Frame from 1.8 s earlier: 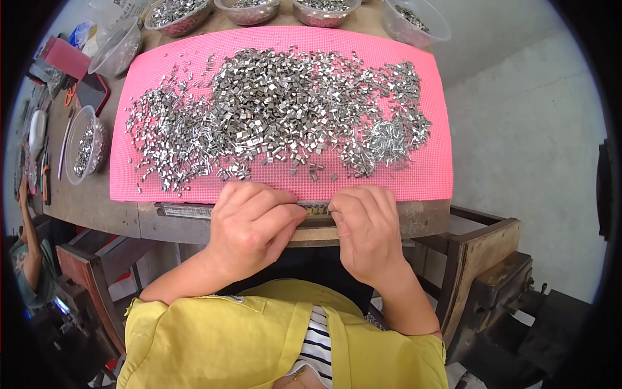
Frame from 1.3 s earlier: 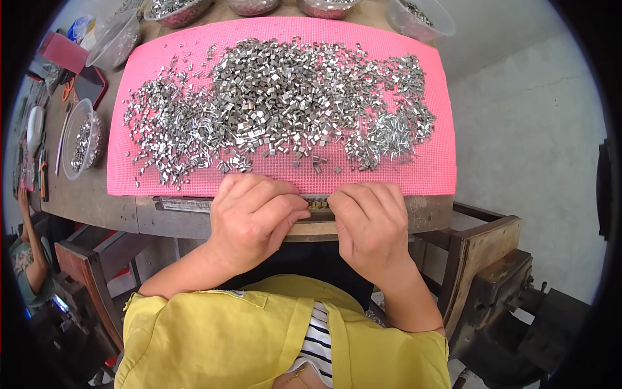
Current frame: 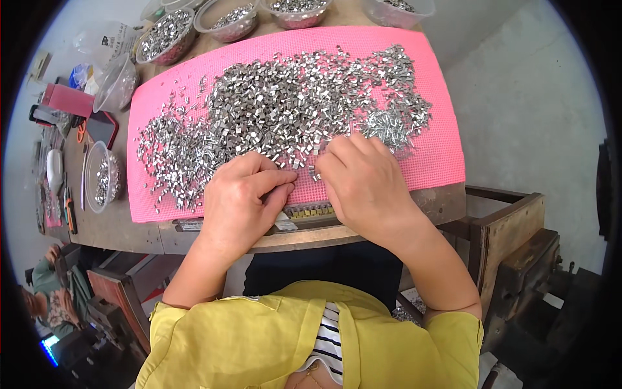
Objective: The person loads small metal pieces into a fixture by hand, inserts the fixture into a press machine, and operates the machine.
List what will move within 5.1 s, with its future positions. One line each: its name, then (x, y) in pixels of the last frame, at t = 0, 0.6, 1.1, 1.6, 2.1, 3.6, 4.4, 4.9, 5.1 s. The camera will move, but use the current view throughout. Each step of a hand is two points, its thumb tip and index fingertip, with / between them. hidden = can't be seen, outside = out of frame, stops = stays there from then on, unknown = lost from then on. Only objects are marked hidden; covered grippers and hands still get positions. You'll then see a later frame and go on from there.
hinged metal fixture: (296, 216) (296, 216) (296, 216) (296, 216) (296, 216) (270, 236) (261, 232) stops
left hand: (286, 186)/(288, 178) (280, 179)/(284, 170) (282, 179)/(287, 173) (319, 209)/(325, 204) (317, 217)/(327, 194) (248, 275)/(228, 282) (264, 287)/(232, 287) (268, 290)/(224, 294) (263, 288)/(206, 284)
right hand: (329, 178)/(325, 172) (316, 171)/(322, 174) (367, 200)/(365, 196) (343, 215)/(350, 215) (361, 213)/(352, 200) (300, 210)/(296, 203) (298, 206)/(298, 206) (292, 205)/(291, 204) (278, 204)/(283, 200)

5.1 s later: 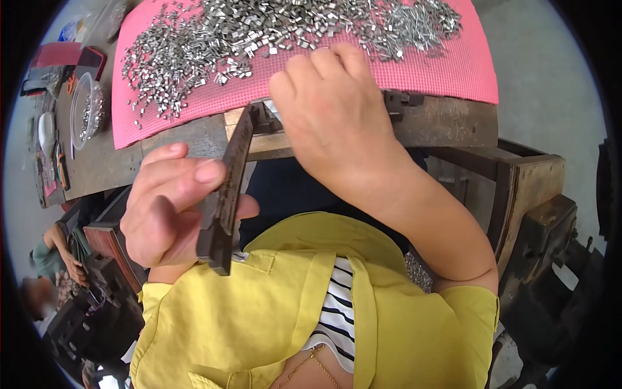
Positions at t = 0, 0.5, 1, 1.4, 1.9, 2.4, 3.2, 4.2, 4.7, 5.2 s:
hinged metal fixture: (260, 124) (262, 115) (354, 107) (340, 112) (336, 106) (354, 108) stops
left hand: (258, 205)/(170, 187) (265, 210)/(176, 184) (343, 121)/(362, 84) (319, 129)/(318, 82) (320, 122)/(323, 90) (334, 65)/(336, 56) (321, 85)/(323, 80) (324, 113)/(328, 104) (323, 119)/(329, 108) (326, 124)/(337, 111)
right hand: (283, 101)/(289, 97) (321, 91)/(317, 87) (405, 140)/(427, 92) (391, 167)/(399, 120) (405, 127)/(414, 99) (457, 59)/(456, 50) (460, 69)/(460, 65) (377, 116)/(375, 103) (373, 128)/(367, 102) (391, 125)/(390, 82)

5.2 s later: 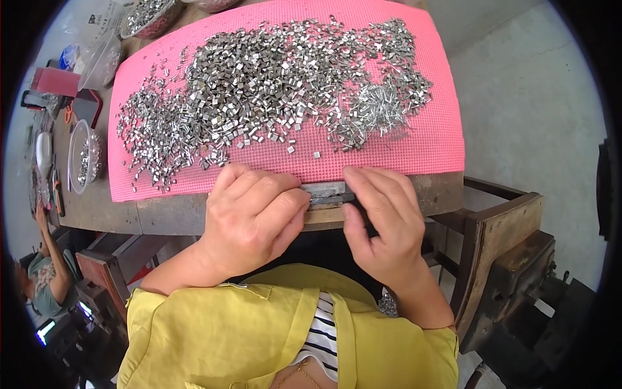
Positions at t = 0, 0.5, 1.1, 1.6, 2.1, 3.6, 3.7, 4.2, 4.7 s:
left hand: (293, 204)/(300, 197) (327, 159)/(325, 154) (335, 135)/(332, 128) (309, 174)/(297, 171) (302, 164)/(299, 161) (313, 210)/(325, 194) (344, 268)/(366, 255) (225, 388)/outside (183, 190)/(174, 181)
right hand: (351, 204)/(347, 171) (356, 166)/(359, 156) (357, 150)/(360, 148) (355, 193)/(354, 184) (341, 196)/(339, 189) (349, 203)/(340, 186) (365, 204)/(358, 183) (314, 213)/(303, 190) (200, 181)/(190, 177)

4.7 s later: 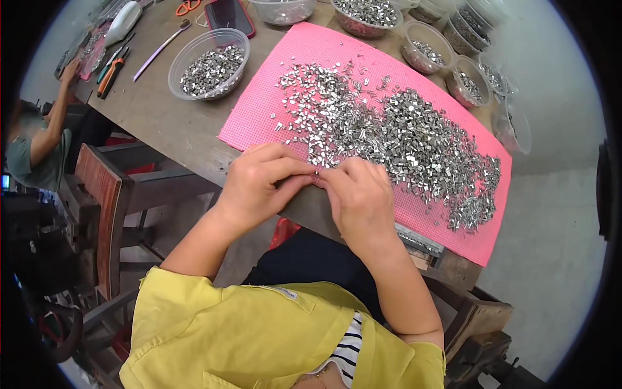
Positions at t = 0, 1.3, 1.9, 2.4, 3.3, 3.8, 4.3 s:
left hand: (305, 180)/(308, 168) (334, 202)/(337, 197) (327, 187)/(336, 182) (369, 214)/(375, 210) (373, 234)/(387, 223) (379, 241)/(388, 225) (372, 225)/(383, 222)
right hand: (327, 182)/(326, 175) (427, 234)/(435, 233) (414, 246)/(416, 238) (398, 239)/(401, 234) (414, 239)/(431, 215) (412, 243)/(427, 221) (408, 241)/(423, 219)

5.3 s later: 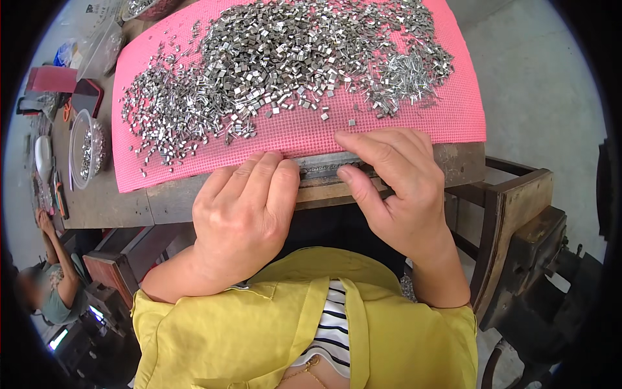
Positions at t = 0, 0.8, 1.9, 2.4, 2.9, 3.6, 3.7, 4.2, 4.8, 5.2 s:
left hand: (280, 184)/(284, 166) (222, 133)/(217, 128) (232, 170)/(222, 165) (225, 170)/(224, 164) (289, 173)/(293, 166) (308, 179)/(310, 166) (296, 169)/(295, 150) (225, 139)/(234, 123) (234, 147)/(230, 137) (233, 152)/(230, 147)
right hand: (347, 171)/(343, 139) (243, 144)/(242, 139) (343, 178)/(338, 168) (341, 175)/(330, 164) (339, 182)/(330, 166) unknown

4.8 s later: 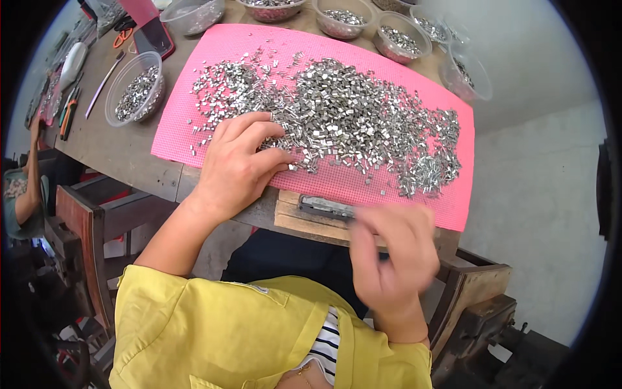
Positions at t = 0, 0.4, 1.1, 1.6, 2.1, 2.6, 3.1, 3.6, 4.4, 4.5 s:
left hand: (278, 167)/(281, 158) (276, 171)/(279, 167) (272, 176)/(273, 170) (327, 212)/(335, 207) (336, 212)/(343, 207) (331, 216)/(346, 206) (263, 155)/(275, 146) (257, 159)/(258, 152) (295, 171)/(300, 163) (290, 171)/(295, 164)
right hand: (355, 228)/(362, 236) (319, 167)/(325, 168) (355, 171)/(356, 164) (366, 224)/(372, 217) (362, 221)/(367, 215) (374, 221)/(377, 204) (401, 216)/(405, 204) (415, 213)/(421, 202) (423, 212)/(420, 196) (427, 216)/(426, 202)

